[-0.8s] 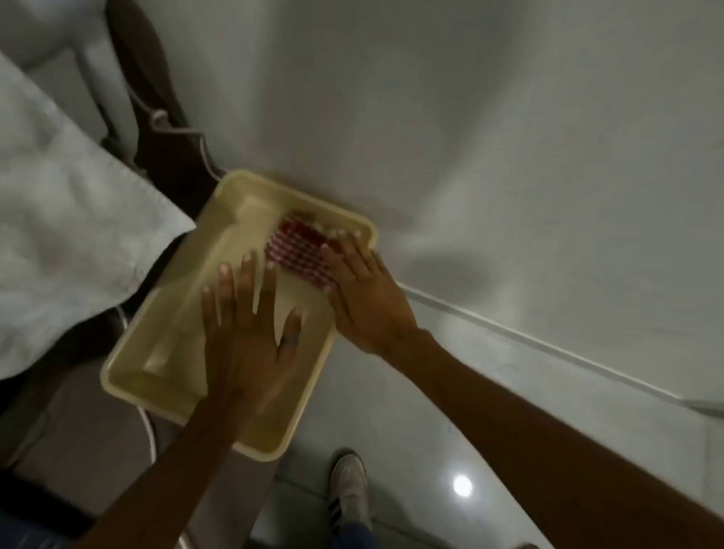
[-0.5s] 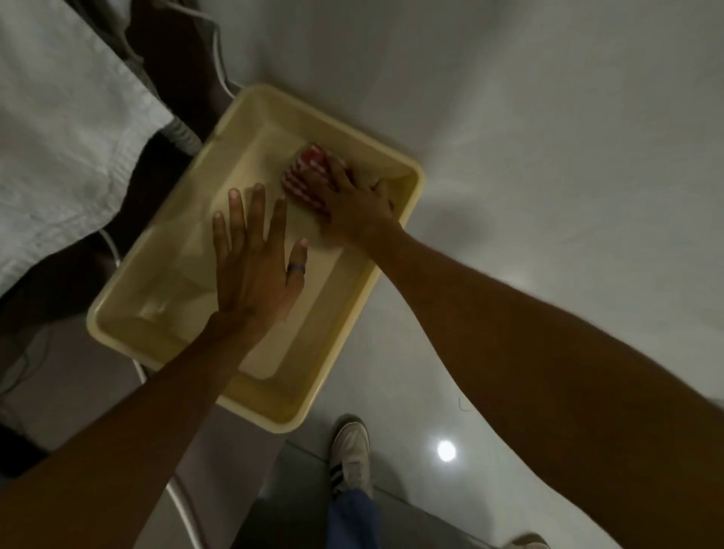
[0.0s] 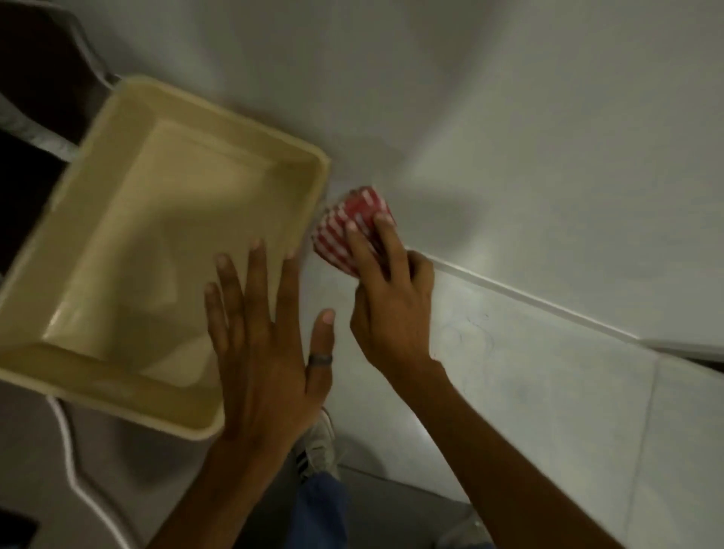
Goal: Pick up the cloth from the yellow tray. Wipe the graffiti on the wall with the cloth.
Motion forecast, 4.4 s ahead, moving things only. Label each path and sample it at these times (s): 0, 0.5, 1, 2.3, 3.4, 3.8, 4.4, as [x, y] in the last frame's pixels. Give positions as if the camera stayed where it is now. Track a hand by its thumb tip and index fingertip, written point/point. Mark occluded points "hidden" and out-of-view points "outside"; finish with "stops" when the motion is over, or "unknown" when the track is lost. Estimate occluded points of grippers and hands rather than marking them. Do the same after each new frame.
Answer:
red and white checkered cloth: [353, 230] [507, 377] [491, 366] [494, 343] [483, 314] [454, 378] [462, 325]
left hand: [326, 308]/[279, 246] [437, 388]/[430, 353] [408, 354]/[403, 329] stops
right hand: [367, 285]/[356, 230] [495, 398]/[508, 370] [472, 372]/[481, 353] [475, 344]/[490, 326] [461, 314]/[482, 298] [430, 384]/[447, 363] [444, 328]/[458, 310]

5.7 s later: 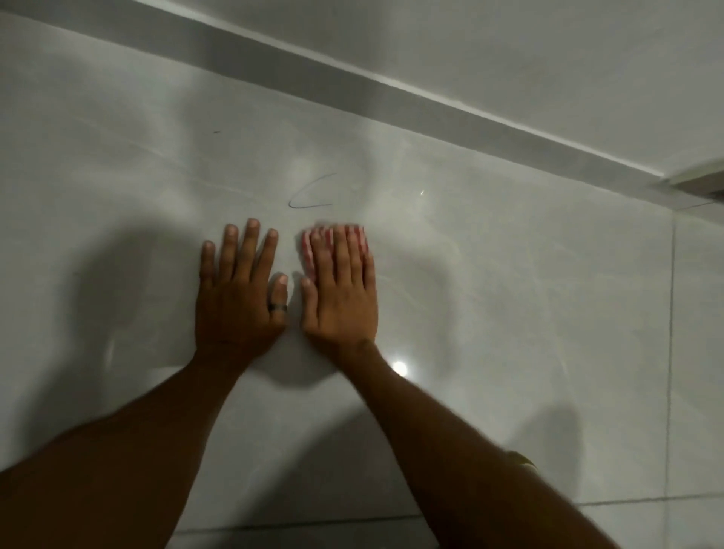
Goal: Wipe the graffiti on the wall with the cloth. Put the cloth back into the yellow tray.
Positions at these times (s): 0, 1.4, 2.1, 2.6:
red and white checkered cloth: [335, 251] [282, 177] [332, 360] hidden
left hand: [277, 273]/[264, 223] [276, 268]/[259, 223] [266, 275]/[260, 243] unknown
right hand: [306, 276]/[321, 230] [264, 205]/[264, 160] [346, 362]/[319, 338] unknown

